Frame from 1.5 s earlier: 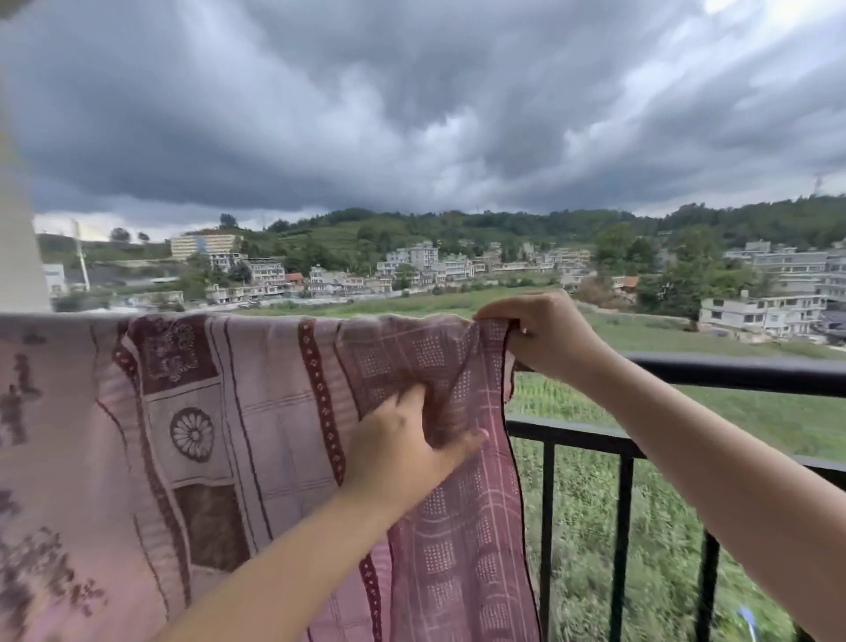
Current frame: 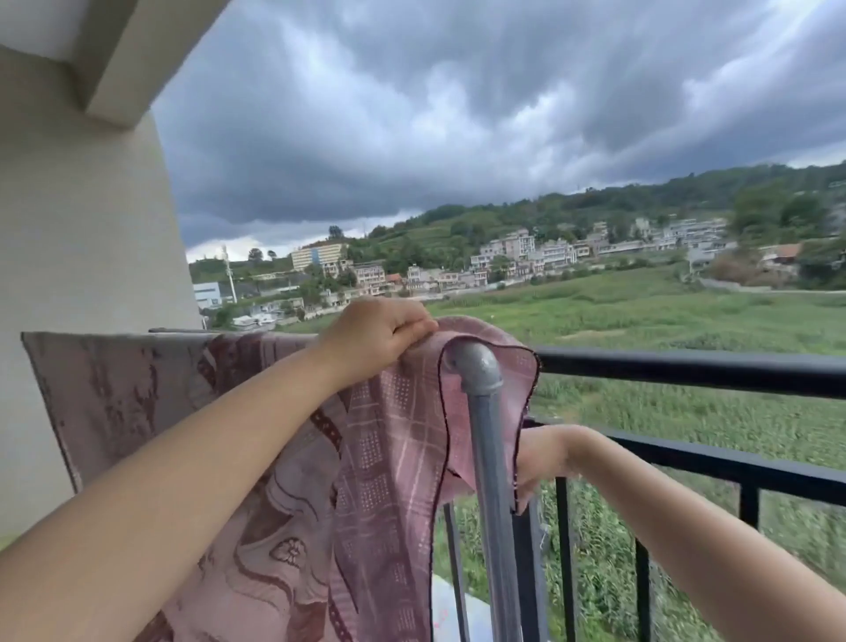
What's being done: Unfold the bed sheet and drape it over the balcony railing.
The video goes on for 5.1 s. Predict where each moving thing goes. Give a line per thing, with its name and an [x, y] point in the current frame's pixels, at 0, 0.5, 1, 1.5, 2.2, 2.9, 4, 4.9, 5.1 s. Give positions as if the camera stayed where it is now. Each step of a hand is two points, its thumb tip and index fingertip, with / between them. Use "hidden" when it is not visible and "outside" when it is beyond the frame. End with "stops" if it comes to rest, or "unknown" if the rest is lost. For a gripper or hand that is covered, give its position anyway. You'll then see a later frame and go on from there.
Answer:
pink patterned bed sheet: [291, 496] [320, 592] [328, 552] [409, 496] [423, 484] [438, 488] [474, 372] [510, 500] [509, 489]
left hand: [431, 315]/[423, 332] [474, 362]/[440, 331] [476, 318]/[474, 324] [475, 330]/[450, 361] [465, 268]/[448, 279] [512, 332]/[489, 342] [556, 285]/[551, 287] [514, 452]/[500, 421] [489, 441]/[518, 423]
right hand: [505, 499]/[479, 495] [543, 440]/[543, 458] [525, 411]/[544, 414] [461, 443]/[458, 438] [612, 259]/[598, 259] [621, 402]/[611, 409] [589, 319]/[576, 320] [567, 376]/[549, 384] [556, 421]/[553, 424]

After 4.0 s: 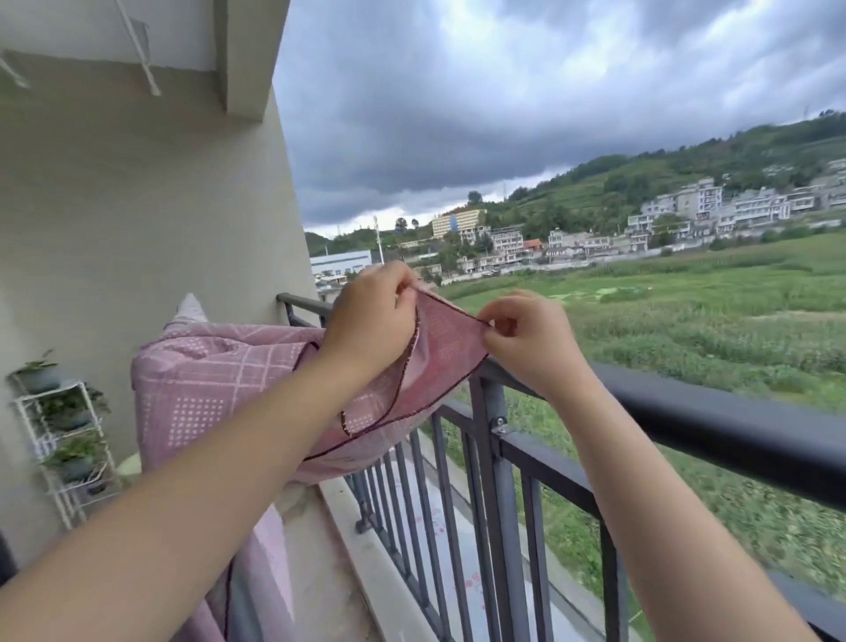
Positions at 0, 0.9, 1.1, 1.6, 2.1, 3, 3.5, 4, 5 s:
pink patterned bed sheet: [251, 384] [238, 538] [245, 525] [234, 477] [275, 389] [278, 512] [211, 603] [213, 577] [314, 476]
left hand: [411, 277]/[419, 279] [333, 479]/[313, 441] [283, 463]/[305, 450] [284, 340]/[273, 342] [281, 251]/[281, 248] [360, 390]/[336, 394] [191, 444]/[126, 388] [168, 478]/[120, 532] [315, 311]/[316, 324]
right hand: [482, 323]/[468, 322] [419, 398]/[410, 404] [409, 451]/[418, 452] [387, 439]/[395, 460] [440, 214]/[447, 220] [420, 548]/[422, 568] [259, 457]/[264, 390] [215, 350]/[231, 373] [493, 404]/[491, 430]

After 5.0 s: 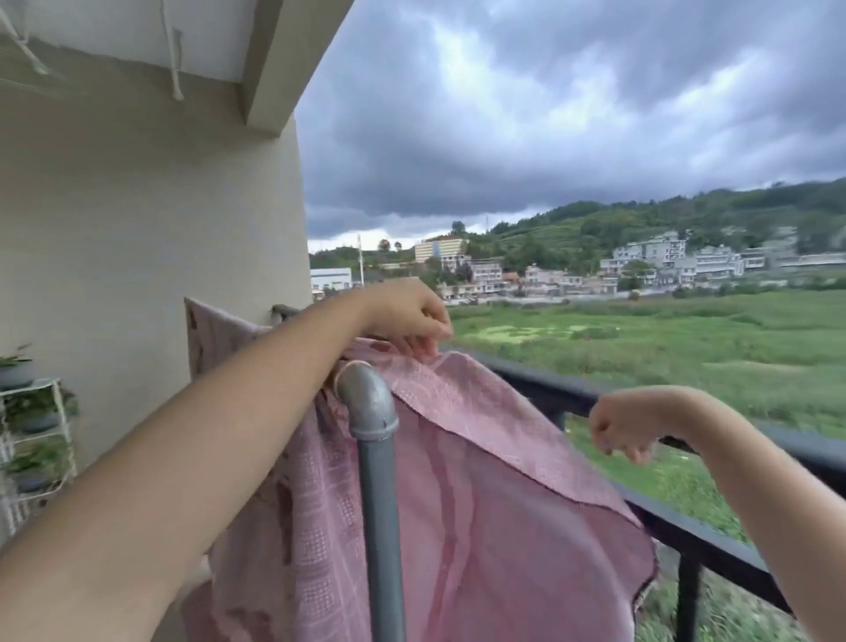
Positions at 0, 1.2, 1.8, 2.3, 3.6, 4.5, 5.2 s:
pink patterned bed sheet: [410, 496] [280, 438] [342, 424] [310, 434] [283, 420] [208, 366] [214, 338]
left hand: [454, 334]/[452, 345] [276, 310]/[278, 321] [348, 319]/[369, 320] [275, 334]/[270, 338] [262, 342]/[283, 334] [195, 325]/[200, 303] [219, 276]/[225, 274]
right hand: [608, 435]/[611, 459] [416, 303]/[406, 298] [414, 320]/[440, 320] [335, 369]/[335, 363] [279, 372]/[310, 331] [200, 319]/[212, 308] [229, 272]/[235, 273]

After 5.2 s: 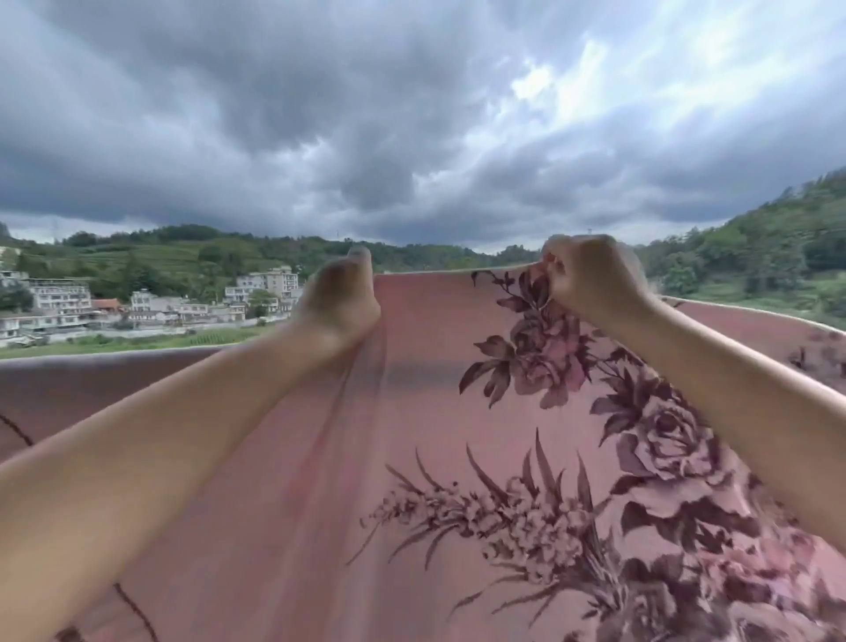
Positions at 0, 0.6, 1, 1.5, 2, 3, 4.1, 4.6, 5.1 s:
pink patterned bed sheet: [436, 470] [301, 470] outside outside outside outside outside outside outside
left hand: [358, 268]/[359, 263] [292, 323]/[287, 341] outside outside outside outside outside outside outside
right hand: [557, 259]/[547, 264] [382, 348]/[389, 364] outside/[14, 375] outside outside outside outside outside outside

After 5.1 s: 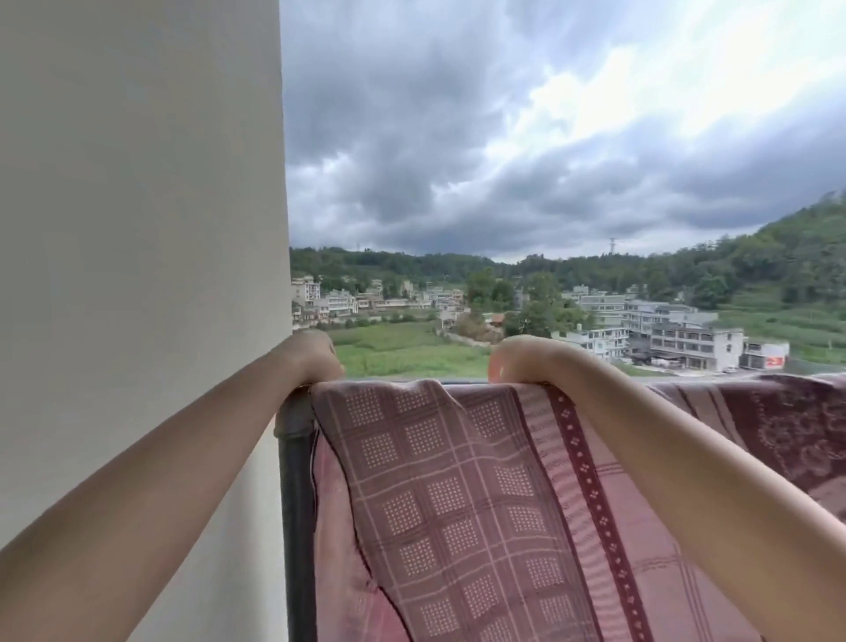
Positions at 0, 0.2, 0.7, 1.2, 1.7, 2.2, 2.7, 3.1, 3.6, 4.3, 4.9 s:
pink patterned bed sheet: [555, 510] [572, 557] [620, 619] [594, 489] [717, 559] [729, 621] [521, 499] [538, 533] [618, 632] outside [565, 600]
left hand: [335, 367]/[333, 373] [356, 369]/[332, 391] [378, 422]/[388, 443] [405, 322]/[402, 332] [488, 396]/[445, 422] [448, 441]/[457, 463] [260, 328]/[258, 348] [304, 374]/[302, 394] [329, 490]/[298, 492] [310, 501]/[296, 506] [289, 491]/[290, 504]
right hand: [492, 377]/[500, 384] [484, 356]/[482, 355] [534, 392]/[538, 387] [499, 313]/[504, 311] [613, 402]/[601, 384] [603, 378]/[610, 395] [426, 331]/[417, 336] [457, 337]/[474, 353] [565, 407]/[564, 391] [483, 580]/[511, 536] [370, 550]/[415, 494]

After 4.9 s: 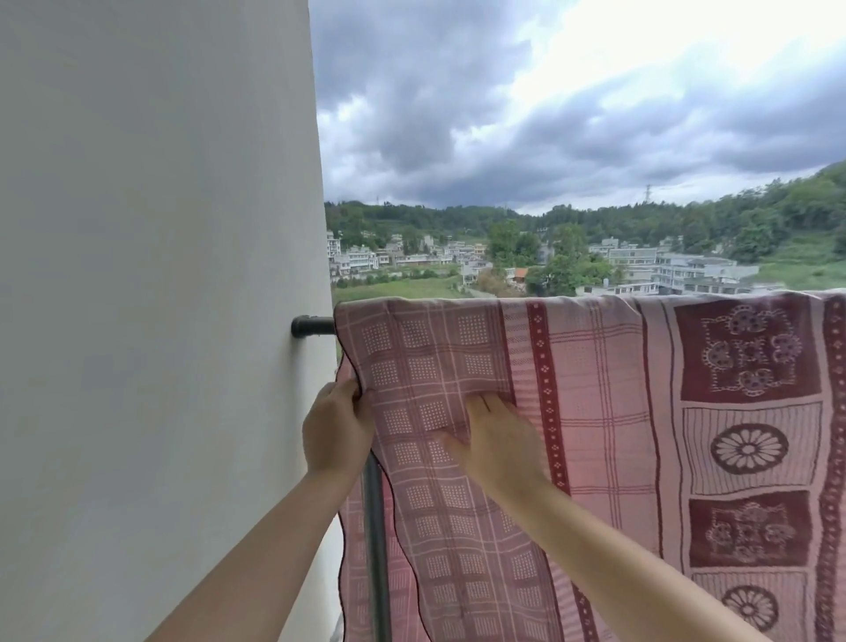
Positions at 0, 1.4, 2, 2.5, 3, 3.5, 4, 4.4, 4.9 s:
pink patterned bed sheet: [588, 463] [562, 444] outside outside outside outside outside outside outside
left hand: [364, 383]/[364, 395] [365, 340]/[348, 314] outside outside outside outside outside outside outside
right hand: [430, 427]/[464, 391] [604, 317]/[605, 307] outside outside unknown

